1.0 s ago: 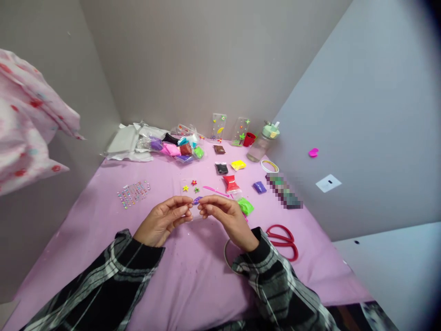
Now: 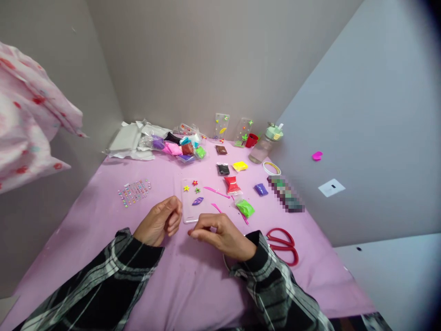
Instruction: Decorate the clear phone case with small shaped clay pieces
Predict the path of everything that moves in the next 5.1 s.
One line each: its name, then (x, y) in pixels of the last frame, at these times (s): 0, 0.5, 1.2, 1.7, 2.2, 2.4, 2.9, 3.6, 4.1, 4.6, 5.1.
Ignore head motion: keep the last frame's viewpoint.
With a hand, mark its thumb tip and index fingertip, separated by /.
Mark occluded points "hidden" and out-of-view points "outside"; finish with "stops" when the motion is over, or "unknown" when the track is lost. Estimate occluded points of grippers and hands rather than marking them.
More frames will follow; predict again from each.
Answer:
small brown clay shape: (189, 200) (188, 198) (185, 201) (191, 211) (190, 210) (189, 209) (193, 214) (198, 220) stops
small reddish-brown clay lump: (189, 233) (168, 250) stops
left hand: (182, 198)/(180, 214) (188, 205)/(187, 197) (186, 204)/(187, 200) (191, 209)/(194, 205) (188, 205)/(180, 219) (189, 206)/(191, 209) (186, 203)/(182, 222) (196, 221)/(199, 206) stops
right hand: (189, 235)/(193, 243) (177, 259)/(173, 246) (181, 237)/(180, 238) (191, 228)/(187, 230) (191, 228)/(188, 232) (192, 228)/(189, 230) (193, 227)/(190, 230) (189, 227)/(190, 212) (196, 220)/(187, 211) (193, 223)/(190, 215) (192, 224)/(193, 222)

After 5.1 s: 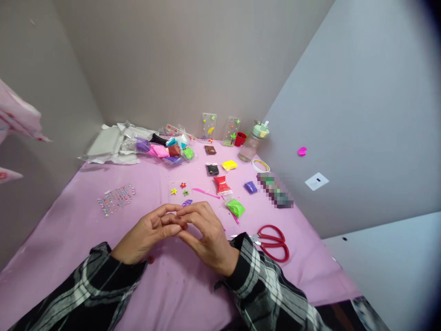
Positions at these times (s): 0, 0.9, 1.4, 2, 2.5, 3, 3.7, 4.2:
small brown clay shape: (182, 225) (182, 226) (183, 225) (164, 206) (163, 205) (163, 204) (164, 204) (176, 213)
small reddish-brown clay lump: (151, 260) (151, 260) (151, 260) (151, 260) hidden hidden (176, 213) (179, 215)
left hand: (181, 226)/(185, 212) (182, 228)/(186, 214) (182, 226)/(186, 213) (165, 207)/(168, 204) (166, 205)/(167, 208) (165, 205)/(164, 198) (166, 205)/(165, 200) (176, 211)/(176, 205)
right hand: (175, 230)/(177, 228) (170, 237)/(178, 231) (173, 235)/(178, 228) (162, 249)/(160, 241) (153, 264)/(159, 262) unknown

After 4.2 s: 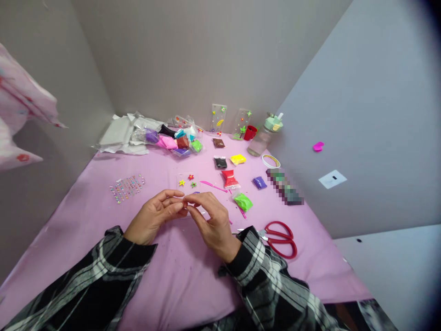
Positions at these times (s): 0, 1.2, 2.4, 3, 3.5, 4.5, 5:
small brown clay shape: (185, 203) (185, 209) (189, 215) stops
left hand: (185, 202)/(184, 196) (186, 208)/(186, 198) (190, 217)/(192, 203) stops
right hand: (189, 206)/(182, 198) (185, 215)/(176, 200) (179, 227)/(182, 218) (179, 227)/(181, 217) (180, 225)/(186, 216) (180, 226)/(180, 215) (180, 225)/(185, 217)

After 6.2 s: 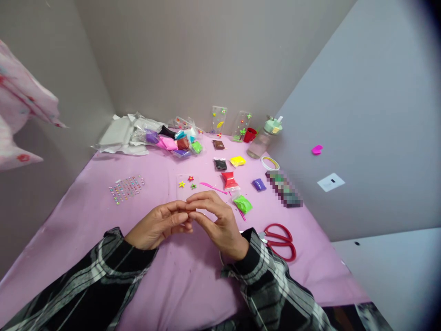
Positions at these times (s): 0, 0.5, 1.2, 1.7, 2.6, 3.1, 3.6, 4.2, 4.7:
small brown clay shape: (189, 212) (189, 212) (188, 203) (187, 203) (185, 207) (189, 212) stops
left hand: (190, 215)/(193, 211) (191, 218)/(189, 214) (186, 204)/(188, 208) (183, 200)/(187, 209) (184, 204)/(187, 212) (190, 211)/(193, 216) (192, 216)/(194, 215) stops
right hand: (191, 213)/(185, 209) (195, 208)/(187, 206) (199, 204)/(189, 203) (197, 206)/(189, 205) (188, 219)/(184, 201) stops

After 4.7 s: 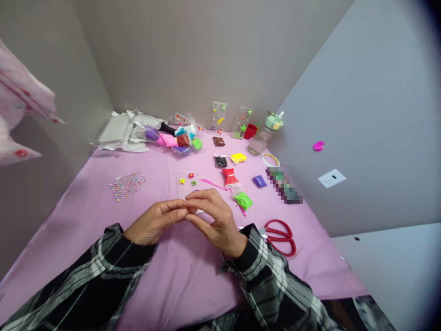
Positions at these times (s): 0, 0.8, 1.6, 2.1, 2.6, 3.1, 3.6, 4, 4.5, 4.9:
left hand: (190, 211)/(193, 213) (188, 211)/(192, 213) (190, 211)/(192, 209) (190, 211)/(193, 212) (190, 211)/(193, 212) (191, 214)/(193, 213) (189, 206)/(185, 204) (189, 209)/(193, 205) stops
right hand: (187, 215)/(182, 204) (186, 216)/(180, 206) (184, 220)/(180, 202) (187, 215)/(183, 204) (187, 215)/(184, 204) (187, 217)/(181, 205) (189, 212)/(188, 202) (189, 208)/(191, 208) (190, 208)/(188, 207) (193, 205)/(189, 203)

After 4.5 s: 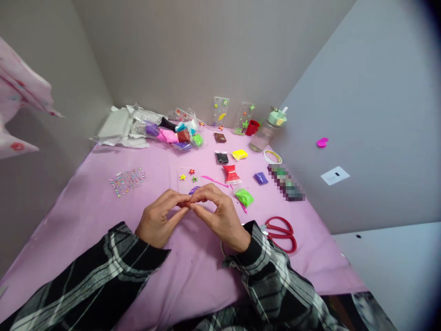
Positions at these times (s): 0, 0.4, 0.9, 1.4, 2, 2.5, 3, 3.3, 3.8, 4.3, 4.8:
left hand: (188, 206)/(194, 201) (191, 207)/(194, 200) (191, 206)/(191, 200) (191, 203)/(193, 199) (195, 205)/(193, 200) (193, 202)/(193, 202) (193, 203)/(192, 203) (191, 200)/(192, 208) (193, 203)/(192, 203) (195, 205)/(192, 202) (192, 199)/(191, 211)

